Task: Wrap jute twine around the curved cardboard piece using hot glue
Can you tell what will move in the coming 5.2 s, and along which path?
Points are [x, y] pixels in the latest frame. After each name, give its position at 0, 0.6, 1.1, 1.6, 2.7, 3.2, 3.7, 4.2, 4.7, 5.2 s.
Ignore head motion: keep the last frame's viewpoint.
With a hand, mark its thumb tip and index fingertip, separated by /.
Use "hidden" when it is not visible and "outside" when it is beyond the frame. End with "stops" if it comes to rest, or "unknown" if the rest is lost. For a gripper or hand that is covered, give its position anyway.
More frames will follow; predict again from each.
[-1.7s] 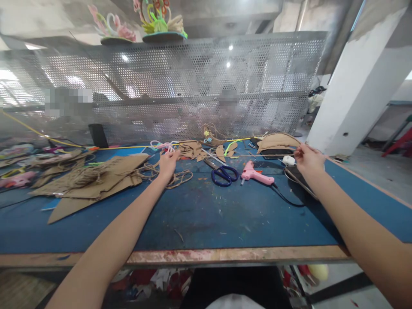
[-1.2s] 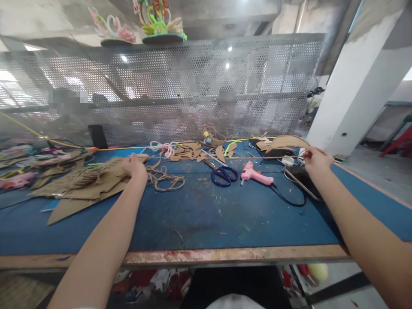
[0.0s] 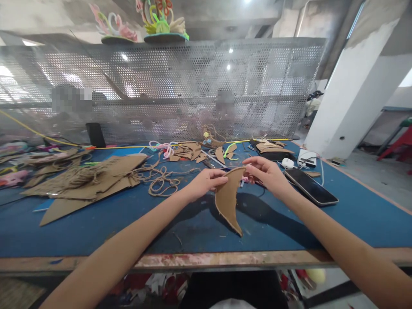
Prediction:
crescent cardboard piece: [228, 199] [204, 190] [237, 196] [219, 172] [233, 180] [232, 179] [234, 181] [232, 179] stops
pink hot glue gun: [248, 179] [248, 179] [249, 172] [260, 164] [242, 171] stops
jute twine strand: [230, 170] [246, 164] [239, 159] hidden hidden hidden hidden hidden hidden hidden
left hand: [232, 179]/[231, 181] [220, 178]/[223, 178] [227, 184]/[228, 179] [210, 166]/[208, 165] [227, 177]/[225, 175] [222, 173]/[224, 172] [225, 176]/[226, 175] [223, 173]/[223, 173] stops
right hand: [244, 168]/[243, 166] [256, 162]/[253, 163] [249, 174]/[249, 157] [264, 171]/[264, 166] [238, 178]/[238, 179] [238, 178]/[240, 182] [239, 176]/[236, 174] [239, 177]/[237, 176] [238, 178]/[236, 178] [239, 178]/[234, 174]

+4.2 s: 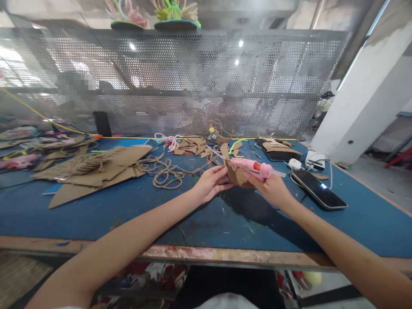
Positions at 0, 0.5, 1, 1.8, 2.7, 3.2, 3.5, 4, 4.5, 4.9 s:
crescent cardboard piece: [238, 176] [236, 174] [237, 175] [225, 160] [237, 182] [237, 180] [242, 215] [245, 234] [248, 204] [253, 196]
pink hot glue gun: [254, 167] [253, 169] [253, 168] [251, 170] [266, 170] stops
jute twine strand: hidden hidden hidden hidden hidden hidden [240, 170] [254, 180] [250, 167] [245, 174]
left hand: [229, 169]/[229, 169] [227, 168]/[227, 167] [229, 169]/[228, 169] [214, 159]/[214, 157] [222, 169]/[225, 170] [225, 165]/[230, 168] [238, 185]/[240, 190] [243, 195]/[245, 203] [241, 184]/[242, 186] [243, 192]/[242, 176]
right hand: [246, 174]/[243, 173] [244, 175]/[241, 175] [245, 174]/[240, 170] [245, 176]/[234, 167] [248, 174]/[250, 177] [242, 181]/[245, 186] [249, 173]/[241, 165] [265, 178]/[269, 184] [255, 169]/[251, 168] [248, 175]/[243, 175]

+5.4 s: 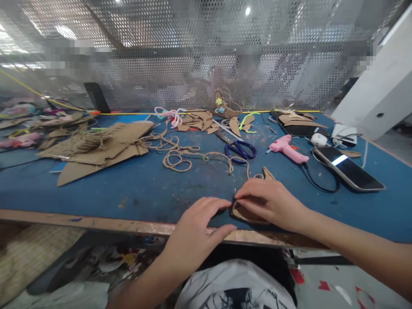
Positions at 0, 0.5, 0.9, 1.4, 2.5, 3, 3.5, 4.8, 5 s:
crescent cardboard piece: [254, 206] [261, 201] [264, 200] stops
jute twine strand: [247, 174] [250, 178] [252, 178] stops
left hand: [233, 227]/[233, 209] [236, 216]/[237, 211] [235, 216]/[238, 213] [234, 217]/[237, 218] [232, 215]/[235, 218] [230, 214]/[235, 218] [240, 223]/[241, 215] [231, 216]/[232, 212] [234, 215]/[236, 213]
right hand: [241, 201]/[236, 203] [245, 226]/[240, 217] [249, 224]/[247, 219] [250, 224]/[250, 220] [249, 225]/[247, 224] [257, 226]/[258, 224] [257, 224]/[254, 228] stops

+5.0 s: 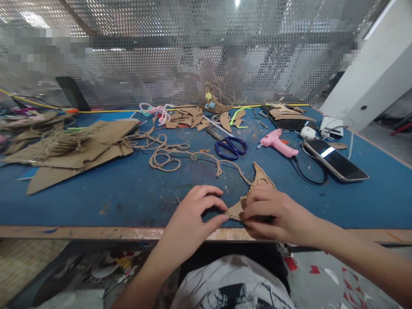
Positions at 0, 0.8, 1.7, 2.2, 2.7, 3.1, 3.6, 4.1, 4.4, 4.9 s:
crescent cardboard piece: [254, 194] [248, 193] [240, 157] [233, 170] [228, 176] [223, 180] [238, 205] [186, 175] [151, 175] [164, 171]
jute twine strand: [244, 177] [241, 175] [231, 146] [228, 178] [219, 179] [222, 161] [230, 172] [210, 155] [202, 148] [204, 156]
left hand: [224, 215]/[226, 212] [240, 231]/[235, 200] [224, 177]/[228, 167] [230, 184]/[224, 168] [224, 179]/[219, 167] [209, 180]/[203, 170] [203, 188]/[205, 179] [166, 176]/[162, 167] [131, 181]/[126, 173] [146, 180]/[142, 174]
right hand: [247, 222]/[245, 226] [246, 220]/[244, 224] [234, 182]/[228, 182] [239, 184]/[230, 185] [242, 180]/[226, 177] [244, 163]/[240, 165] [264, 158]/[261, 163] [257, 147]/[251, 140] [263, 134]/[261, 139] [259, 135]/[258, 140]

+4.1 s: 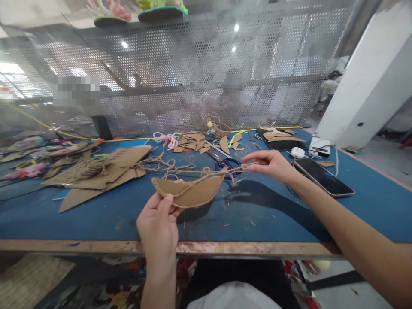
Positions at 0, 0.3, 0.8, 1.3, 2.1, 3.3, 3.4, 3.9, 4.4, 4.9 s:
crescent cardboard piece: [191, 192] [165, 192] [174, 189] [225, 184] [221, 186] [252, 202] [258, 212] [267, 256] [267, 259] [221, 187]
jute twine strand: [209, 175] [204, 170] [206, 176] [235, 183] [231, 198] [258, 184] [265, 190] [237, 193] [237, 191] hidden
left hand: [176, 193]/[173, 185] [151, 197]/[147, 190] [161, 196]/[158, 192] [212, 188]/[206, 180] [205, 190]/[200, 183] [232, 203]/[219, 182] [235, 206]/[222, 183] [256, 224]/[258, 214] [256, 240]/[259, 222] [206, 190]/[202, 182]
right hand: [247, 168]/[243, 162] [252, 157]/[253, 160] [252, 157]/[253, 161] [260, 158]/[255, 156] [244, 197]/[243, 198] [285, 169]/[284, 172] [290, 173]/[287, 177] [237, 171]/[237, 173] [238, 170]/[236, 167] [268, 168]/[272, 160]

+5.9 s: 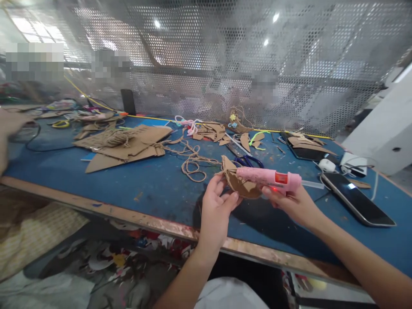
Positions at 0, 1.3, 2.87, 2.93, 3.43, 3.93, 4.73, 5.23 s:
crescent cardboard piece: [239, 183] [233, 177] [232, 175] [233, 177] [230, 178] [240, 183] [274, 212] [280, 192]
pink hot glue gun: [270, 179] [273, 183] [277, 185] [278, 188] [283, 211] [291, 149] [294, 159] [294, 159]
jute twine strand: hidden hidden hidden hidden hidden hidden [237, 179] [246, 172]
left hand: [242, 191]/[226, 173] [231, 184]/[222, 171] [225, 182]/[213, 172] [223, 182]/[212, 171] [216, 180]/[206, 171] [225, 183]/[210, 177] [247, 195]/[224, 193] [232, 177]/[231, 168]
right hand: [261, 189]/[250, 188] [259, 195]/[244, 179] [268, 198]/[255, 189] [270, 200]/[257, 192] [292, 209]/[294, 217] [281, 152]/[284, 161] [263, 168]/[255, 172] [296, 210]/[294, 209]

